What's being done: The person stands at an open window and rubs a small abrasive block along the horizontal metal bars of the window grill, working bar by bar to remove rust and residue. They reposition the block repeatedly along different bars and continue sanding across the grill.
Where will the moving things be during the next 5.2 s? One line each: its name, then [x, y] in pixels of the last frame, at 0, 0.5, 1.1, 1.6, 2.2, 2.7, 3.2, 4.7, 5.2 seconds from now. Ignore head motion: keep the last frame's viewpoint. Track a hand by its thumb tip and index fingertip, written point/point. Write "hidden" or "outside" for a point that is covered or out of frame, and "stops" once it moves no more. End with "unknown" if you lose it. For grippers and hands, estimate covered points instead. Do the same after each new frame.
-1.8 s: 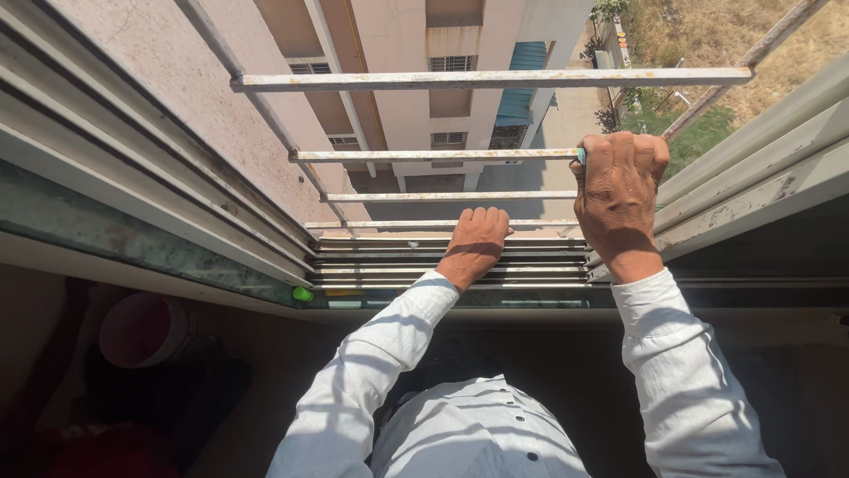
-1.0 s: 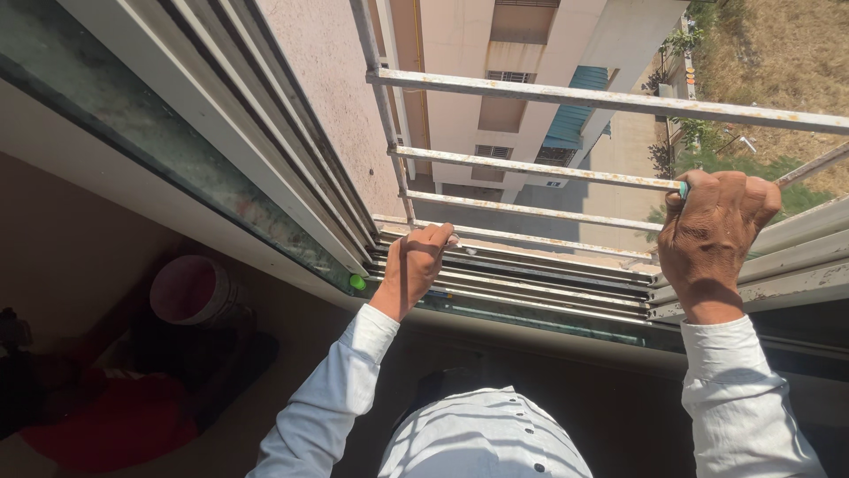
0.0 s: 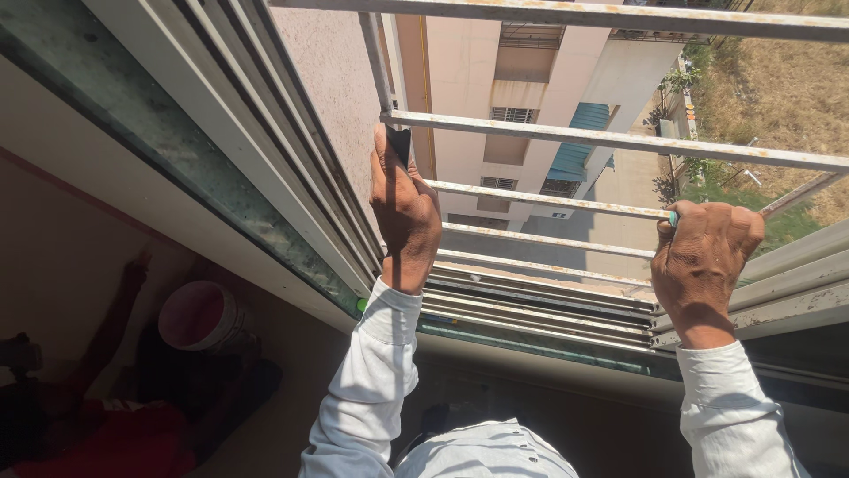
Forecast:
dark grey sandpaper piece: [399, 143] [401, 142] [385, 132] [396, 113] [392, 131] [394, 134] [394, 148] [392, 206] [410, 206]
left hand: [408, 159]/[380, 126] [407, 153]/[403, 126] [418, 96]/[408, 141] [424, 96]/[403, 142] [419, 110]/[415, 151] [419, 113]/[416, 155] [409, 151]/[404, 133] [396, 204]/[392, 192] [405, 202]/[400, 208]

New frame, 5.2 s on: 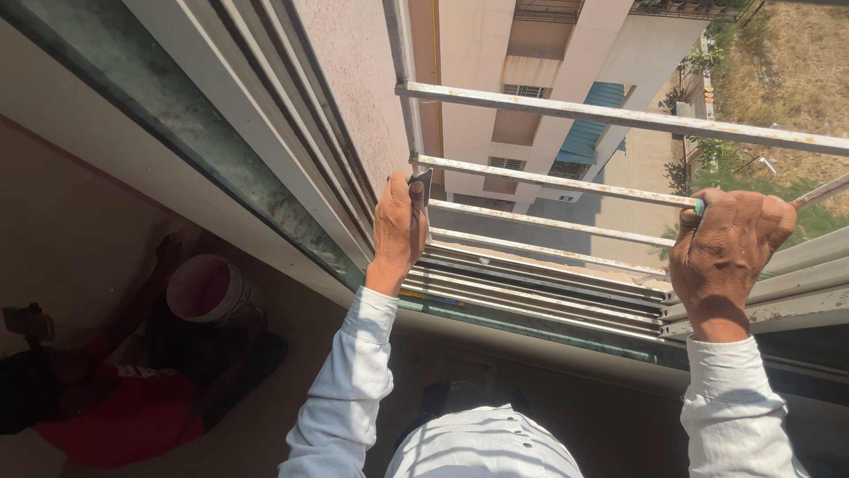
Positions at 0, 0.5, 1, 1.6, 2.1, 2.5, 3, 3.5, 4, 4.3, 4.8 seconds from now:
dark grey sandpaper piece: [421, 183] [404, 178] [414, 185] [413, 177] [412, 184] [405, 200] [492, 304] [470, 314] [483, 303] [468, 294] [432, 318]
teal-edged folded sandpaper: [699, 206] [698, 208] [702, 207] [703, 207] [700, 208] [573, 287] [529, 324] [494, 335] [545, 299] [623, 240] [610, 242]
left hand: [416, 179]/[410, 185] [413, 185]/[408, 177] [418, 185]/[411, 187] [427, 180]/[414, 192] [425, 183]/[414, 194] [424, 202]/[414, 209] [502, 319]/[505, 312] [483, 334]/[477, 325] [495, 315]/[489, 314] [480, 303]/[476, 301] [449, 329]/[446, 325]
right hand: [698, 221]/[699, 213] [692, 217]/[702, 210] [696, 219]/[703, 210] [705, 228]/[705, 214] [700, 214]/[695, 204] [574, 289]/[577, 261] [539, 344]/[527, 304] [486, 357]/[498, 322] [564, 298]/[568, 295] [629, 235]/[642, 230] [606, 244]/[612, 226]

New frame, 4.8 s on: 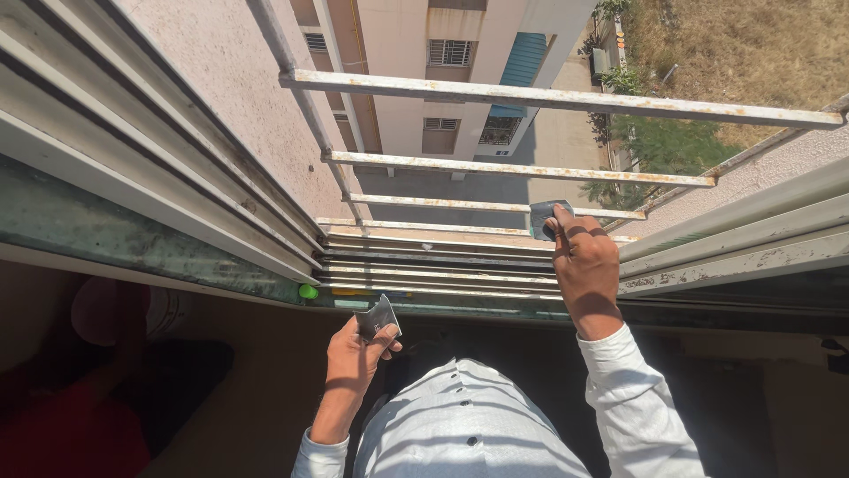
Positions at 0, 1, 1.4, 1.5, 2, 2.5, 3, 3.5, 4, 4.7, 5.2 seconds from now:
dark grey sandpaper piece: [378, 317] [403, 235] [426, 202] [427, 208] [478, 218] [428, 212] [400, 208] [403, 208] [421, 214] [457, 214] [399, 209]
teal-edged folded sandpaper: [548, 219] [512, 215] [487, 215] [480, 214] [506, 217] [554, 216] [576, 217] [599, 220] [571, 217] [588, 232] [579, 179]
left hand: [397, 327]/[393, 322] [412, 267]/[407, 227] [416, 227]/[425, 193] [415, 224]/[427, 194] [455, 233]/[468, 204] [414, 224]/[423, 196] [384, 223]/[394, 193] [385, 217]/[394, 191] [398, 224]/[412, 198] [434, 229]/[448, 200] [379, 228]/[392, 197]
right hand: [544, 222]/[549, 202] [525, 240]/[521, 202] [509, 234]/[494, 206] [503, 234]/[485, 206] [532, 239]/[517, 207] [567, 245]/[557, 207] [587, 244]/[577, 206] [602, 247]/[596, 206] [584, 240]/[577, 207] [597, 245]/[593, 221] [599, 205]/[593, 161]

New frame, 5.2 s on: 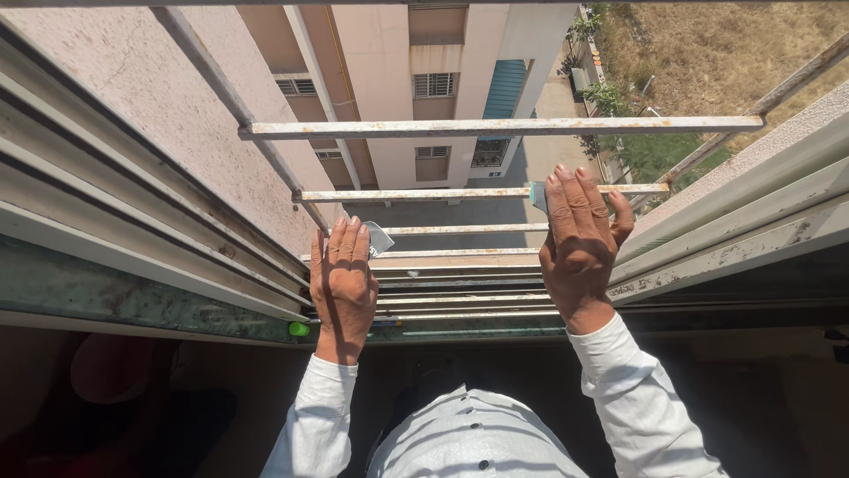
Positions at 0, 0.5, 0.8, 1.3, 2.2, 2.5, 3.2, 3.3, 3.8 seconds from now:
dark grey sandpaper piece: [375, 239] [364, 242] [385, 245] [490, 207] [392, 207] [386, 209] [536, 206] [510, 208] [393, 203]
teal-edged folded sandpaper: [539, 195] [584, 199] [454, 201] [542, 195] [537, 198] [471, 210] [602, 195] [604, 194] [434, 199]
left hand: [358, 259]/[367, 227] [347, 267]/[352, 232] [357, 262]/[362, 226] [460, 221]/[473, 189] [368, 212]/[373, 186] [357, 216]/[368, 189] [504, 216]/[516, 184] [477, 216]/[490, 185] [364, 217]/[373, 184]
right hand: [561, 217]/[548, 177] [590, 219]/[582, 180] [493, 220]/[471, 185] [557, 223]/[543, 176] [554, 207]/[536, 178] [510, 226]/[482, 201] [621, 227]/[614, 185] [621, 220]/[614, 184] [474, 220]/[450, 189]

